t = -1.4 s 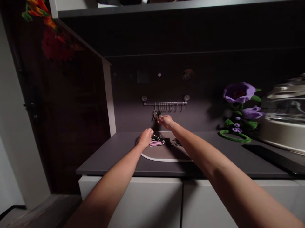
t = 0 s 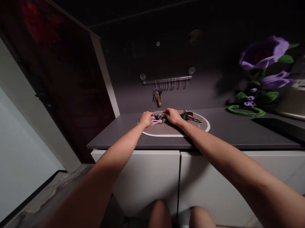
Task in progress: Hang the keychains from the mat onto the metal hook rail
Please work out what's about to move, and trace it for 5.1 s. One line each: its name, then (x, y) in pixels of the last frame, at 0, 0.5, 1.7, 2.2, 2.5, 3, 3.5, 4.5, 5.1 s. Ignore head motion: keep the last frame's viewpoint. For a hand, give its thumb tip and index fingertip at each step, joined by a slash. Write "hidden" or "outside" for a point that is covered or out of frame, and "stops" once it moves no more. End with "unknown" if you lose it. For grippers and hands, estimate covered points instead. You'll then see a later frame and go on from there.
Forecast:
bunch of black-headed keys: (156, 118) (155, 116) (158, 113) (159, 112) (160, 110) (162, 100) (161, 91) (161, 93) (161, 94)
left hand: (154, 117)/(155, 116) (152, 116)/(154, 115) (156, 110)/(157, 109) (153, 109)/(156, 107) (156, 111)/(159, 110) (152, 111)/(154, 112) stops
right hand: (165, 114)/(163, 113) (165, 114)/(163, 113) (160, 111)/(161, 111) (162, 109)/(162, 110) (163, 107)/(163, 108) (164, 97)/(166, 98) (164, 87)/(164, 87) unknown

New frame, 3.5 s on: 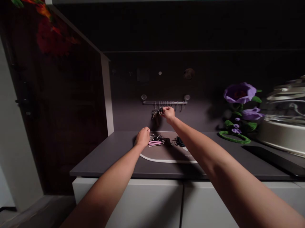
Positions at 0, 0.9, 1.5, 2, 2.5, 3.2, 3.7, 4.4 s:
bunch of dark and silver keys: (153, 137) (153, 137) (153, 137) (153, 137) (153, 137) (152, 137) (152, 134) (154, 131)
left hand: (148, 131)/(150, 132) (147, 130)/(149, 131) (148, 132)/(150, 133) (150, 135)/(152, 132) (153, 135)/(153, 136) (153, 135)/(153, 136) (154, 130)/(154, 132) (158, 125)/(157, 126)

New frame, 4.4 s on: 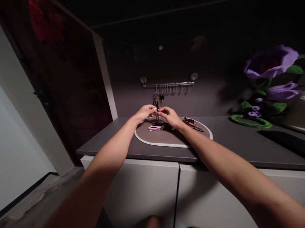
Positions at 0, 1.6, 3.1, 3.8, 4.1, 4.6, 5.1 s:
bunch of dark and silver keys: (157, 116) (168, 101) hidden (165, 100) stops
left hand: (158, 109)/(157, 110) (159, 115)/(160, 117) (157, 114)/(158, 116) (158, 115)/(160, 116) (160, 116)/(162, 116) (162, 125)/(164, 124) (160, 128)/(165, 126)
right hand: (158, 113)/(159, 112) (167, 95)/(169, 96) unknown

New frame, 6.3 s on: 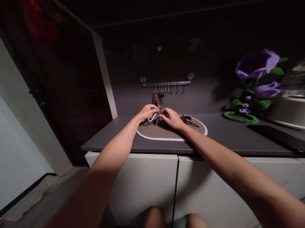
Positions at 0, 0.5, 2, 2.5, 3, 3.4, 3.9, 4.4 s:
keychain with pink loop strap: (153, 117) (154, 117) (167, 110) (166, 97) (163, 99) stops
right hand: (160, 115)/(161, 114) (162, 114)/(162, 114) (171, 100)/(173, 103) (170, 90)/(171, 91) (168, 91)/(168, 92) (168, 93)/(168, 94) unknown

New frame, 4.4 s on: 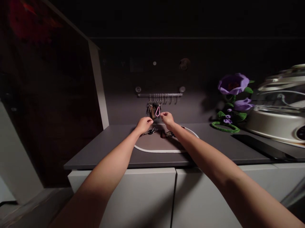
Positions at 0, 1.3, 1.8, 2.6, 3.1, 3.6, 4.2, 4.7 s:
small silver key bunch: (156, 130) (156, 129) (158, 127) (161, 119) (165, 113) (164, 109) (164, 106) (163, 107)

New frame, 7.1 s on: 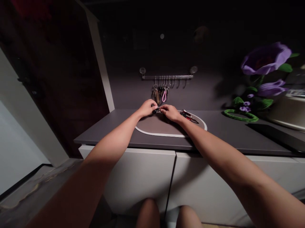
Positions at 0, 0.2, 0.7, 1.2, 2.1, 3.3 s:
keychain with long black fob: (157, 111) (157, 108) (158, 109) (159, 108) (172, 107) (174, 96)
left hand: (157, 107)/(157, 107) (157, 103)/(157, 104) (158, 99)/(157, 100) (161, 99)/(159, 101) (162, 105)/(162, 107) (162, 108)/(163, 110)
right hand: (161, 110)/(159, 110) (160, 108)/(159, 106) (160, 104)/(159, 103) (161, 102)/(162, 103) (173, 90)/(174, 94) (174, 85)/(174, 86)

